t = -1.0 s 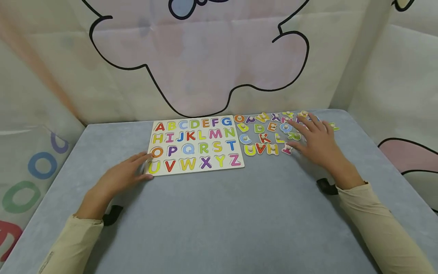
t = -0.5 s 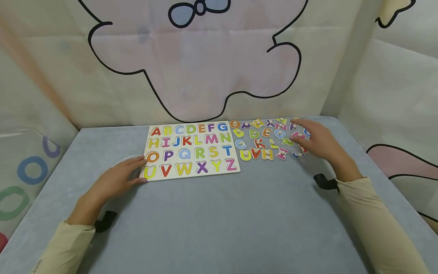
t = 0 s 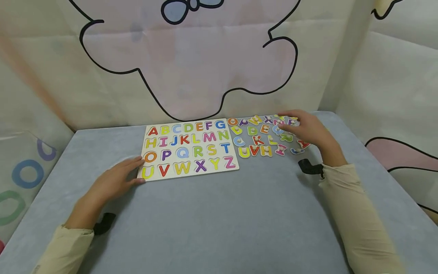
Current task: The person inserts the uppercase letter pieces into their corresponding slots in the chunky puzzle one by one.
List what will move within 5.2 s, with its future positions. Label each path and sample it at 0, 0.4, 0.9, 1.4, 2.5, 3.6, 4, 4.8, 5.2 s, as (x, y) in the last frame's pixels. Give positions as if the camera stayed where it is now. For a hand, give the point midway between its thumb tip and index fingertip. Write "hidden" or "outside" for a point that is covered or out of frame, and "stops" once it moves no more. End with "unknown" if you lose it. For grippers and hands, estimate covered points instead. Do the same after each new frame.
red letter A piece: (302, 143) (302, 143) (304, 144) (303, 143) (264, 146) (229, 155) (229, 154) (222, 152) (203, 147)
right hand: (284, 121) (305, 132) (310, 143) (309, 143) (267, 146) (233, 155) (232, 155) (226, 153) (207, 147)

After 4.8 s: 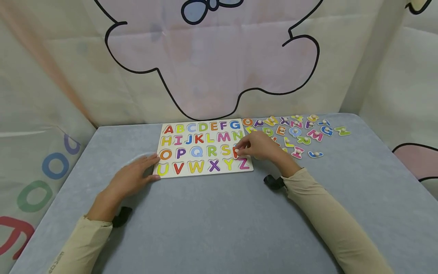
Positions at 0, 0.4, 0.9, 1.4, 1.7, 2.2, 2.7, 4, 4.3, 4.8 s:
red letter A piece: (236, 152) (217, 146) (199, 138) (180, 132) (174, 129) (168, 129) stops
right hand: (240, 153) (221, 147) (202, 138) (182, 131) (177, 128) (171, 129) (171, 130) (191, 122) (210, 126) (245, 129)

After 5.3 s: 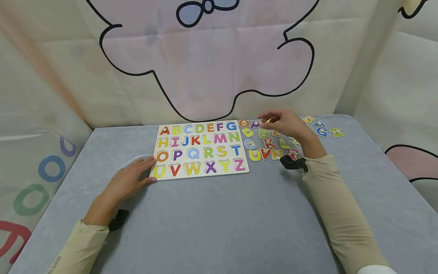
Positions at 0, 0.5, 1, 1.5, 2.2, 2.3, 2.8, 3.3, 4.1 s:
yellow letter B piece: (247, 132) (247, 132) (246, 133) (246, 132) (238, 135) (238, 136) (229, 134) (198, 133) (182, 133)
right hand: (262, 123) (251, 126) (252, 132) (251, 131) (243, 134) (243, 134) (232, 133) (202, 133) (185, 134)

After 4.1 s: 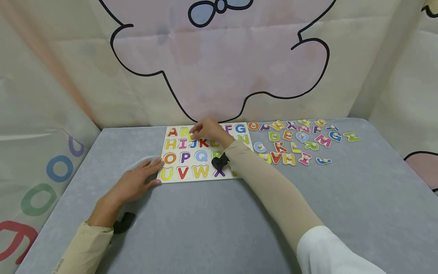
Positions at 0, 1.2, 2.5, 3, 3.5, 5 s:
light blue letter C piece: (259, 147) (259, 147) (259, 147) (259, 147) (259, 146) (211, 137)
right hand: (193, 136) (186, 132) (261, 134) (264, 147) (263, 147) (213, 136)

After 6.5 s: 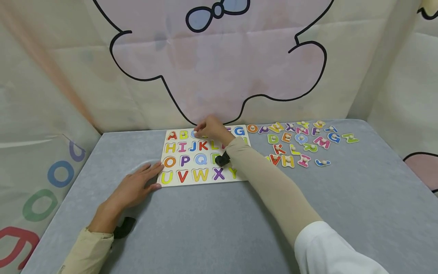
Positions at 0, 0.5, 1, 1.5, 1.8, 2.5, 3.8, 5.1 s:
green letter D piece: (273, 139) (273, 139) (273, 139) (273, 139) (272, 139) (272, 138) (261, 143) (223, 142)
right hand: (197, 134) (197, 134) (199, 133) (231, 131) (257, 134) (276, 137) (265, 142) (226, 141)

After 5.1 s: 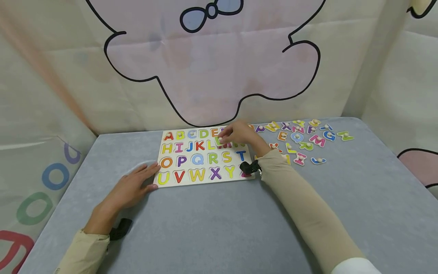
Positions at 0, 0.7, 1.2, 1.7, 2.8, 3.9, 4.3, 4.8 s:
green letter D piece: (219, 142) (210, 140) (203, 134) stops
orange letter E piece: (283, 136) (283, 136) (283, 136) (283, 136) (283, 136) (282, 136) (281, 135) (264, 140)
right hand: (222, 141) (213, 140) (205, 133) (208, 132) (267, 126) (286, 135) (283, 135) (266, 139)

